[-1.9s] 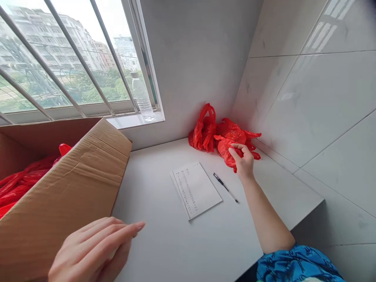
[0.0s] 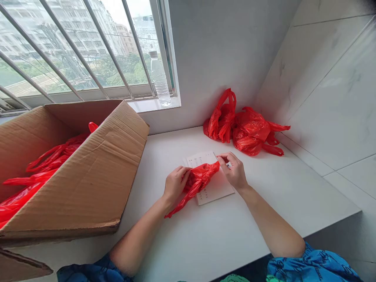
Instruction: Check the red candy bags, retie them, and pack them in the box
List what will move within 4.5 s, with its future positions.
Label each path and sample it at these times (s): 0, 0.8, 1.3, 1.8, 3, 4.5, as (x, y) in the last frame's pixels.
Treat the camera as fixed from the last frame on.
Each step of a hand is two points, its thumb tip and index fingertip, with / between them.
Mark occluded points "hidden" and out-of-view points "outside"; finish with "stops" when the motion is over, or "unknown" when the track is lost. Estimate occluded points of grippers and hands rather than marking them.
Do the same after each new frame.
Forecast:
left hand: (189, 171)/(194, 172) (188, 168)/(189, 168) (203, 177)/(203, 162) (200, 179)/(199, 161) (201, 179)/(199, 162) (185, 164)/(188, 159)
right hand: (221, 159)/(218, 159) (215, 163)/(213, 158) (207, 170)/(203, 164) (199, 172)/(199, 157) (198, 173)/(199, 158) (217, 164)/(215, 166)

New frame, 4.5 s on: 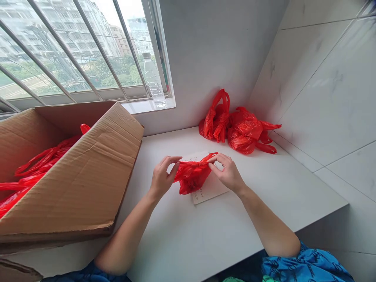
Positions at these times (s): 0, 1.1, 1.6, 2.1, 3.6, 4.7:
red plastic candy bag: (192, 175) (198, 174) (198, 170) (191, 183) (205, 188) (202, 179)
left hand: (179, 164)/(182, 160) (180, 164)/(184, 162) (159, 150)/(169, 148) (170, 173)/(181, 168) (198, 187)/(197, 178) (180, 189)/(178, 184)
right hand: (211, 163)/(209, 165) (213, 161)/(214, 161) (230, 145)/(232, 144) (209, 182)/(202, 181) (215, 185)/(209, 179) (209, 172)/(216, 181)

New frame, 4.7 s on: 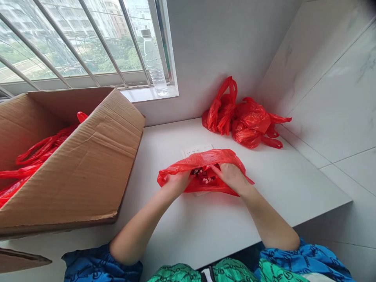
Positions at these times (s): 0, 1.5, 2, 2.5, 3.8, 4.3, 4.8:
red plastic candy bag: (204, 172) (202, 173) (205, 175) (205, 173) (206, 174) (204, 169) (195, 159)
right hand: (211, 165)/(218, 175) (217, 157)/(216, 165) (211, 161)/(206, 167) (213, 161)/(210, 166) (242, 199)/(250, 207) (282, 155)/(282, 164) (247, 111)/(241, 100)

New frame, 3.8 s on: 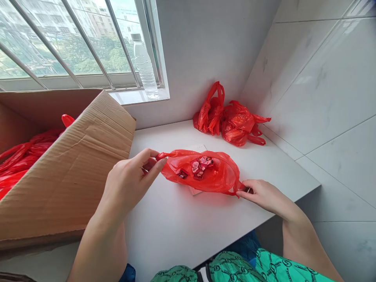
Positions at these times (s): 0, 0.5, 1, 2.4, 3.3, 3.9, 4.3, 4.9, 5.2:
red plastic candy bag: (202, 171) (202, 164) (193, 155) (193, 166) (193, 165) (192, 168) (190, 166) (193, 175) (194, 178)
left hand: (164, 162)/(158, 163) (142, 143)/(144, 142) (152, 135)/(134, 114) (196, 153)/(192, 148) (188, 143)/(190, 139) (189, 146)/(191, 149) (174, 146)/(173, 150) (192, 165)/(188, 154) (190, 169)/(189, 157)
right hand: (236, 192)/(243, 199) (266, 148)/(266, 155) (236, 111)/(231, 103) (194, 134)/(187, 141) (197, 146)/(195, 144) (197, 147)/(199, 148) (213, 161)/(221, 165) (194, 177)/(190, 152) (190, 177)/(188, 158)

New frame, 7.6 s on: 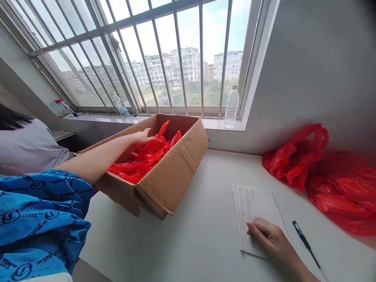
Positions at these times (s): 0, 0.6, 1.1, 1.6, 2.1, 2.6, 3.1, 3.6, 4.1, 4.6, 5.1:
red plastic candy bag: (348, 186) (348, 186) (348, 186) (364, 175) (362, 171) (244, 204) stops
right hand: (250, 225)/(251, 240) (255, 215)/(256, 225) (277, 198)/(271, 194) outside outside (281, 207)/(278, 190) (269, 213)/(270, 209) (276, 206)/(277, 211) (256, 205)/(255, 188) unknown

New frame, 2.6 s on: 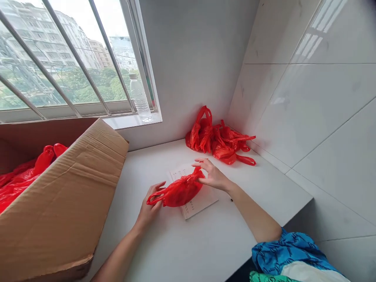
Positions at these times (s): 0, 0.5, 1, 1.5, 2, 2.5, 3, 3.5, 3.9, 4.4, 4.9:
red plastic candy bag: (181, 191) (185, 188) (180, 189) (184, 189) (184, 189) (184, 190) (184, 190) (181, 188) (182, 185) (190, 191) (184, 192)
left hand: (165, 191)/(166, 183) (178, 187)/(180, 183) (160, 180)/(164, 172) (187, 192)/(182, 175) unknown
right hand: (198, 178)/(193, 166) (195, 186)/(195, 183) (196, 179)/(198, 182) (186, 186)/(182, 173) unknown

